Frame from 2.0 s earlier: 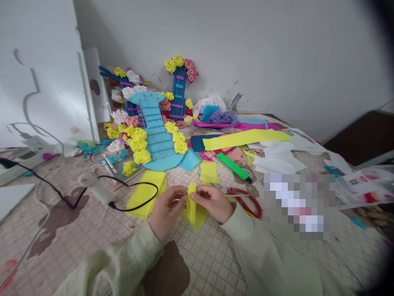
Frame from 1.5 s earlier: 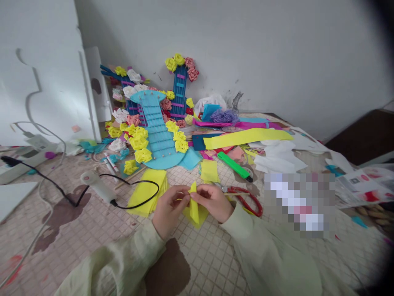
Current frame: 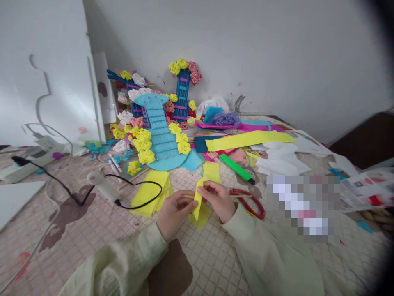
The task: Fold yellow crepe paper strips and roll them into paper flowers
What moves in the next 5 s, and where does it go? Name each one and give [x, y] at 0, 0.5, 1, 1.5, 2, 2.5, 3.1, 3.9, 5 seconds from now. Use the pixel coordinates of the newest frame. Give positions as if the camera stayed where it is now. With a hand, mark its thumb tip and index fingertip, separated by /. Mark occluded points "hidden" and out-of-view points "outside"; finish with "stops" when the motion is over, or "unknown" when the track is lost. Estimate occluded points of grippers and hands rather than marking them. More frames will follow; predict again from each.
narrow folded yellow crepe strip: [198, 200] [195, 195] [197, 181] [194, 182] [193, 186] stops
yellow crepe paper sheet: [203, 217] [203, 217] [203, 217] [203, 217] [203, 217] [203, 217] [199, 223] [189, 200] [191, 192]
green pen-shaped tool: [237, 169] [236, 167] [237, 166] [207, 164] [190, 170] [193, 172] stops
left hand: [199, 204]/[195, 197] [193, 193]/[194, 184] [190, 180]/[194, 174] [190, 181]/[192, 176] [190, 181]/[192, 179] [188, 197]/[193, 189] [187, 208]/[190, 205] [181, 193]/[176, 175] [182, 193]/[180, 191]
right hand: [197, 188]/[200, 193] [231, 168]/[229, 167] [237, 170]/[236, 166] [214, 171]/[212, 163] [198, 174]/[195, 169] [205, 171]/[201, 171] [202, 188]/[199, 189] [200, 188]/[199, 178] [201, 190]/[203, 190]

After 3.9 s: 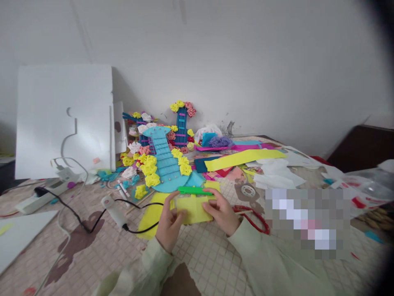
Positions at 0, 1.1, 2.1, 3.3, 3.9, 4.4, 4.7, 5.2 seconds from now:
yellow crepe paper sheet: [193, 210] [193, 203] [196, 203] [205, 213] [203, 220] [203, 225] stops
left hand: [186, 209]/[180, 194] [187, 211]/[185, 210] [190, 210]/[186, 210] [204, 224]/[202, 219] [204, 228]/[201, 211] [203, 231]/[208, 225] [203, 231]/[207, 222] [203, 231]/[206, 219]
right hand: [203, 204]/[202, 195] [204, 205]/[206, 206] [207, 202]/[209, 194] [210, 197]/[211, 195] [205, 205]/[204, 201] [205, 207]/[203, 201] stops

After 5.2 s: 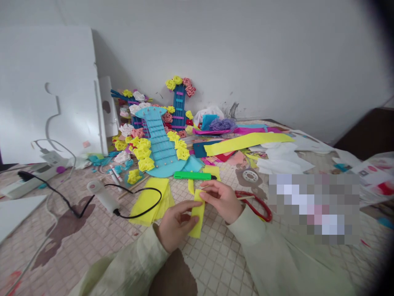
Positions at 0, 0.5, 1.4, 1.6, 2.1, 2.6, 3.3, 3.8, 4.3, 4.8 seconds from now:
yellow crepe paper sheet: [198, 214] [198, 214] [196, 213] [197, 213] [194, 209] [194, 210] [193, 207] [191, 205] [190, 203] [189, 202]
left hand: [199, 218]/[203, 206] [199, 219]/[203, 205] [198, 217]/[200, 202] [197, 217]/[200, 201] [194, 212]/[196, 195] [195, 213]/[196, 195] [195, 209]/[192, 193] [193, 207]/[189, 192] [187, 203]/[186, 189] [184, 202]/[183, 188]
right hand: [200, 195]/[201, 188] [200, 195]/[201, 187] [202, 192]/[203, 187] [202, 192]/[203, 186] [197, 197]/[198, 201] [197, 195]/[196, 201] [193, 202]/[195, 206] [192, 206]/[195, 207] stops

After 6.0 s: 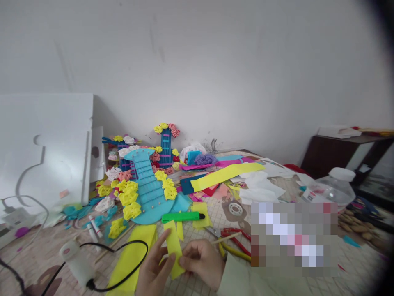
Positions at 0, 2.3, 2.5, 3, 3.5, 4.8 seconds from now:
yellow crepe paper sheet: [174, 249] [190, 256] [191, 263] [191, 266] [192, 266] [195, 274]
left hand: [174, 252]/[168, 231] [186, 262]/[188, 246] [187, 263]/[190, 248] [187, 264]/[192, 250] [188, 267]/[193, 252] [192, 272]/[199, 259]
right hand: [175, 265]/[183, 263] [207, 181]/[207, 182] [214, 195]/[216, 199] [230, 184]/[230, 183] [228, 178]/[227, 175] [228, 181]/[228, 178]

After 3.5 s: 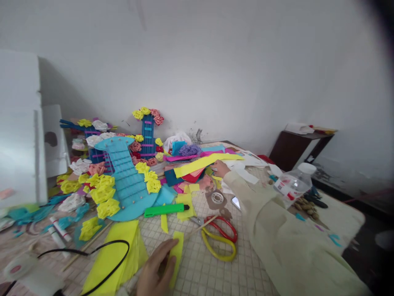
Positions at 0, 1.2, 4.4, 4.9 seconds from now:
long yellow crepe paper strip: [209, 160] [209, 160] [212, 152] [200, 165]
left hand: [173, 259]/[177, 243] [177, 263]/[183, 249] unknown
right hand: [211, 169]/[211, 166] [211, 172]/[211, 170] [199, 161]/[200, 159] [195, 155]/[195, 156]

